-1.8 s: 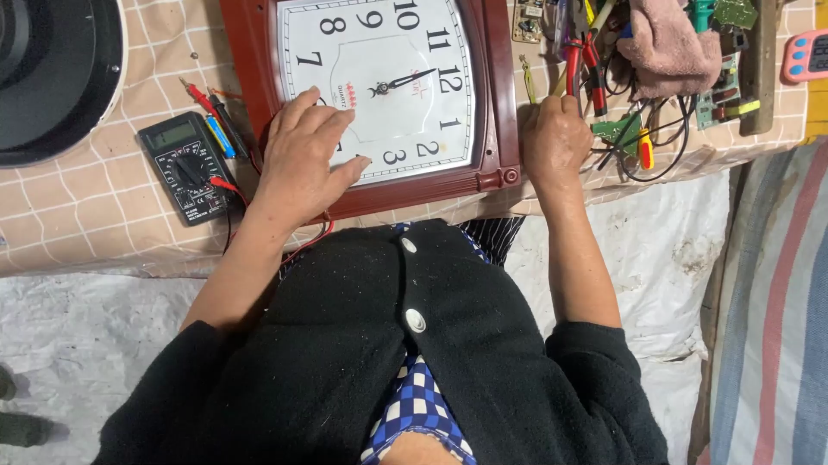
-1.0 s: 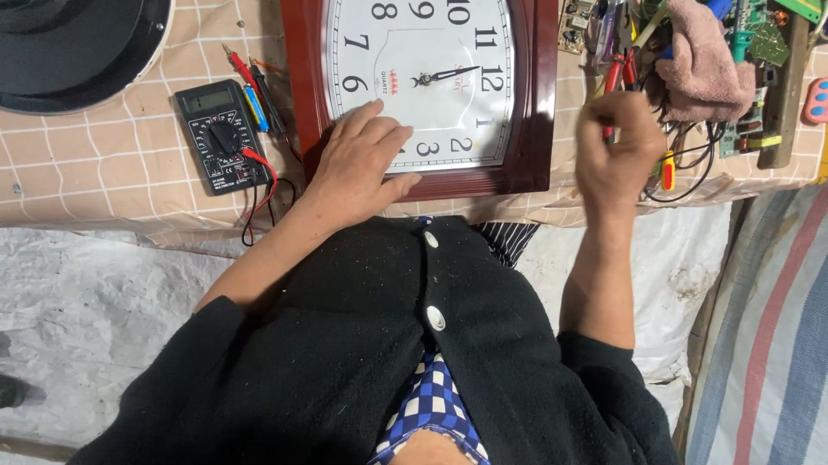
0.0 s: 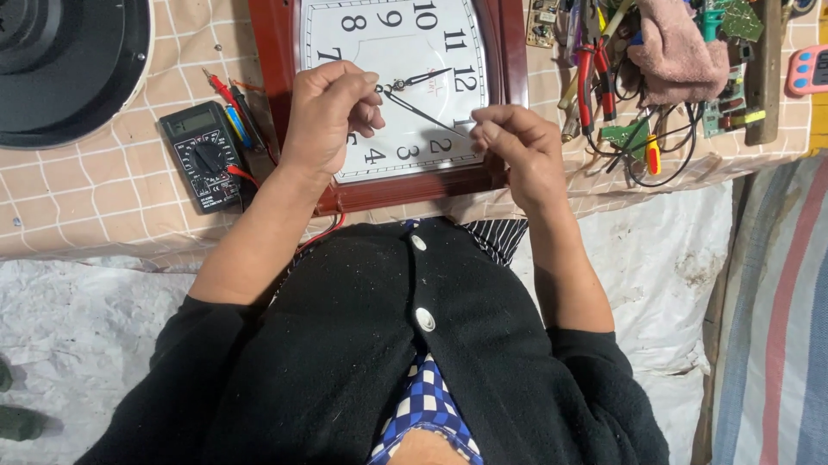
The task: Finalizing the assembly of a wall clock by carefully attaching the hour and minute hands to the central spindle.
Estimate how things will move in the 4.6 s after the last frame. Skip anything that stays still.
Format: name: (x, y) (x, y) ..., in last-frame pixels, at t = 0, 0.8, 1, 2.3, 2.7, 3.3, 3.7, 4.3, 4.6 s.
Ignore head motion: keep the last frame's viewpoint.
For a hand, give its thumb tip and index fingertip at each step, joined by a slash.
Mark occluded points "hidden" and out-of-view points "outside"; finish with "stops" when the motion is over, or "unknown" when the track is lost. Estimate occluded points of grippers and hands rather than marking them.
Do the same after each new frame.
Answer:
long black minute hand: (422, 114) (433, 133) (444, 143) (438, 147) (426, 127) (425, 110) stops
left hand: (374, 80)/(375, 100) (405, 94)/(402, 112) (419, 104)/(417, 125) (426, 111)/(418, 128) (406, 84)/(393, 97) (383, 76)/(388, 59) (383, 93)/(393, 64) (382, 98)/(398, 79) (378, 109)/(398, 77)
right hand: (484, 128)/(476, 114) (467, 149)/(467, 154) (456, 144)/(448, 146) (432, 138)/(432, 146) (428, 132)/(432, 137) (432, 109)/(430, 105) (428, 114)/(424, 109) (427, 115)/(416, 115) (423, 117)/(411, 105)

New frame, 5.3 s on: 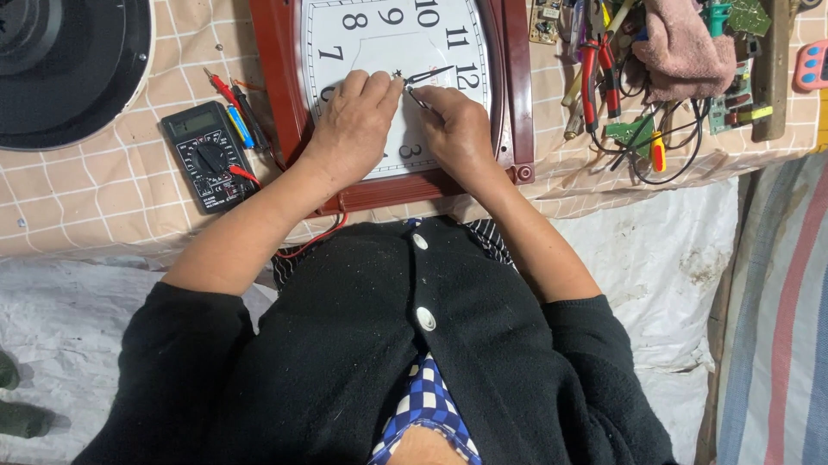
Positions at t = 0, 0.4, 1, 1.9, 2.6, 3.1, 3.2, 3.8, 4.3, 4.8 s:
left hand: (374, 106)/(398, 78) (371, 111)/(396, 79) (374, 110)/(400, 70) (376, 112)/(405, 71) (371, 111)/(394, 72) (380, 86)/(398, 57) (384, 77)/(394, 67) (397, 62)/(385, 67) (392, 56)/(382, 66) (397, 49)/(390, 57)

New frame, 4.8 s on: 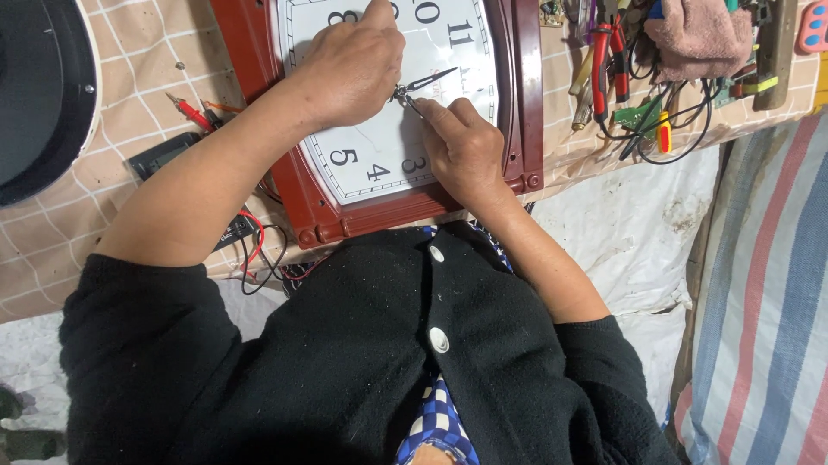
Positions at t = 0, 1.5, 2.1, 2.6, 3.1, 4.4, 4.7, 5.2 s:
wall clock with red-brown frame: (395, 92) (395, 92) (398, 92) (413, 93) (423, 98) (426, 102) (422, 101) (418, 100)
long black minute hand: (417, 111) (414, 115) (422, 117) (440, 119) (461, 133) (474, 140) stops
left hand: (394, 60)/(385, 67) (261, 72)/(195, 0) (238, 50)/(240, 28) (280, 62)/(279, 2) (320, 101)/(320, 81) (335, 110)/(350, 93) (332, 100)/(347, 80) (319, 99)/(332, 81)
right hand: (428, 116)/(421, 99) (445, 130)/(411, 86) (426, 110)/(421, 87) (445, 115)/(447, 88) (461, 127)/(467, 99) (469, 112)/(461, 104) (459, 111)/(454, 98) (470, 113)/(466, 100)

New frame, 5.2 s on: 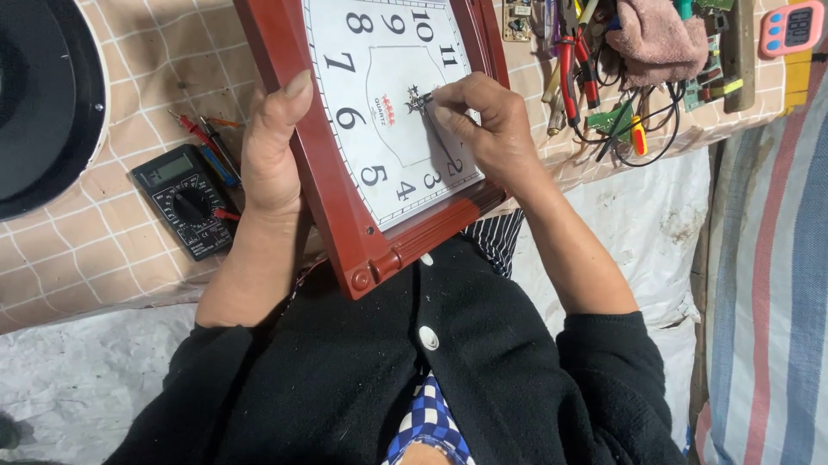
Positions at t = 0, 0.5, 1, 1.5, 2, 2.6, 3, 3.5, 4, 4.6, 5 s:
long black minute hand: (439, 137) (435, 136) (434, 136) (427, 143) (428, 147) (427, 148) (425, 151) (422, 151) (423, 152) (418, 152) (414, 157)
left hand: (295, 98)/(308, 84) (294, 102)/(306, 89) (300, 102)/(311, 91) (304, 102)/(315, 92) (294, 113)/(308, 104) (303, 115)/(309, 104) (302, 126)/(314, 119) (297, 125)/(311, 117) (297, 125)/(311, 119) (298, 119)/(305, 112) (291, 123)/(303, 107)
right hand: (438, 112)/(433, 100) (426, 111)/(423, 100) (414, 103)/(423, 104) (410, 102)/(434, 115) (430, 103)/(437, 113) (423, 101)/(430, 117) (432, 107)/(437, 123) (426, 100)/(437, 102) (414, 112)/(410, 102) (408, 110)/(409, 110) (406, 111)/(409, 111)

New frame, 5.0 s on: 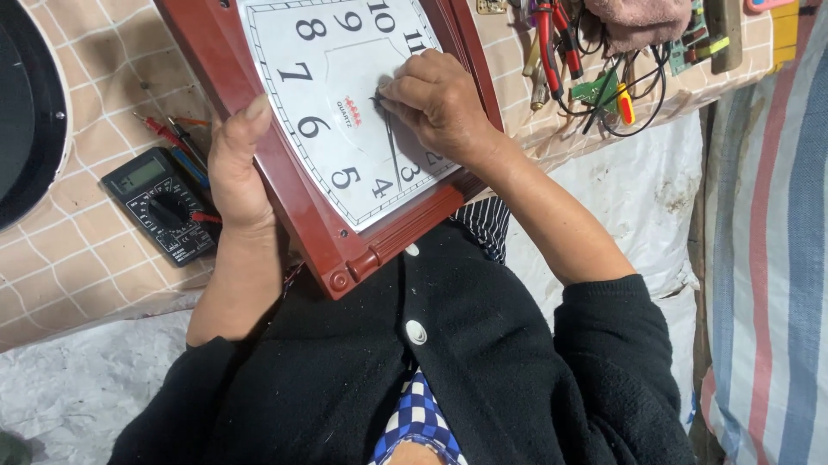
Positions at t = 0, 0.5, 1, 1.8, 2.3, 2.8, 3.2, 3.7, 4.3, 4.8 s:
wall clock with red-brown frame: (360, 106) (358, 103) (358, 102) (367, 91) (373, 90) stops
long black minute hand: (391, 142) (390, 139) (389, 137) (379, 129) (345, 105) (339, 81) (338, 81) (339, 80) (347, 65) (351, 65)
left hand: (256, 115)/(268, 97) (250, 113)/(267, 105) (254, 114)/(268, 105) (263, 110)/(259, 103) (272, 117)/(268, 116) (271, 118)/(268, 118) (270, 121)/(264, 119) (270, 122)/(270, 124) stops
right hand: (378, 93)/(381, 93) (395, 82)/(395, 75) (382, 99)/(371, 85) (399, 83)/(389, 87) (394, 79)/(397, 89) (389, 91)/(393, 87) (396, 78)/(402, 80) (386, 82)/(398, 81) (387, 77)/(396, 77) (423, 60)/(431, 74)

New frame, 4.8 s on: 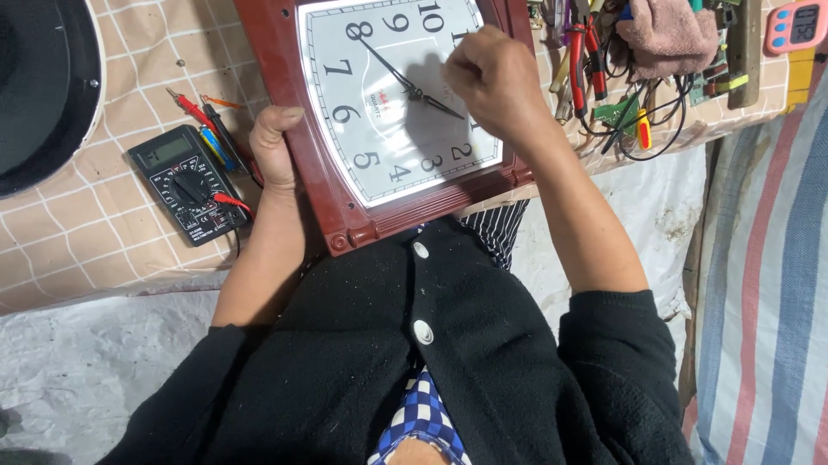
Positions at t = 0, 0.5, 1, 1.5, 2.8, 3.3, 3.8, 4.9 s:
long black minute hand: (387, 66) (386, 66) (386, 66) (387, 55) (390, 49) stops
left hand: (293, 119)/(296, 121) (292, 121)/(296, 122) (292, 120)/(299, 123) (297, 124)/(302, 125) (294, 120)/(295, 120) (293, 120)/(296, 122) (292, 122)/(296, 123) (294, 99)/(273, 58)
right hand: (457, 68)/(464, 83) (424, 98)/(422, 84) (416, 86)/(432, 94) (417, 76)/(429, 94) (416, 100)/(403, 84) (414, 104)/(403, 84) (433, 117)/(417, 89) (434, 142)/(422, 104)

